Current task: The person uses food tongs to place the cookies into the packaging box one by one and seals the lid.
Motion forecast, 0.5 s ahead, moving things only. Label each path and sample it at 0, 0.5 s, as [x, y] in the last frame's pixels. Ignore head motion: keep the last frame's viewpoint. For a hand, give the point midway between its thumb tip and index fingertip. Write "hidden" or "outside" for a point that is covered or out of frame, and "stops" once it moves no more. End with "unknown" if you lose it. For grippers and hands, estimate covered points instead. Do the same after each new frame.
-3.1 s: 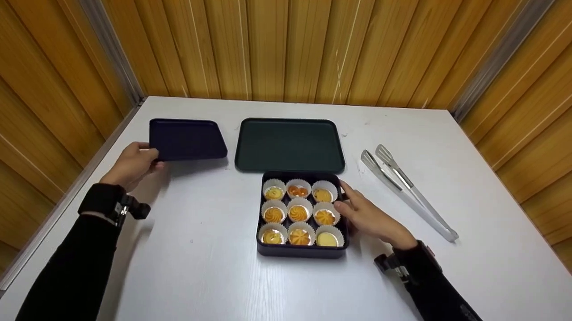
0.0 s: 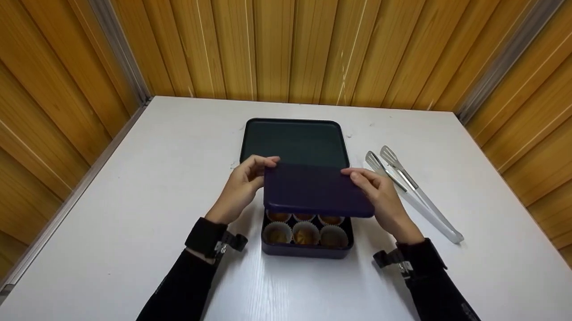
dark purple square tin lid: [316, 190] [310, 201]

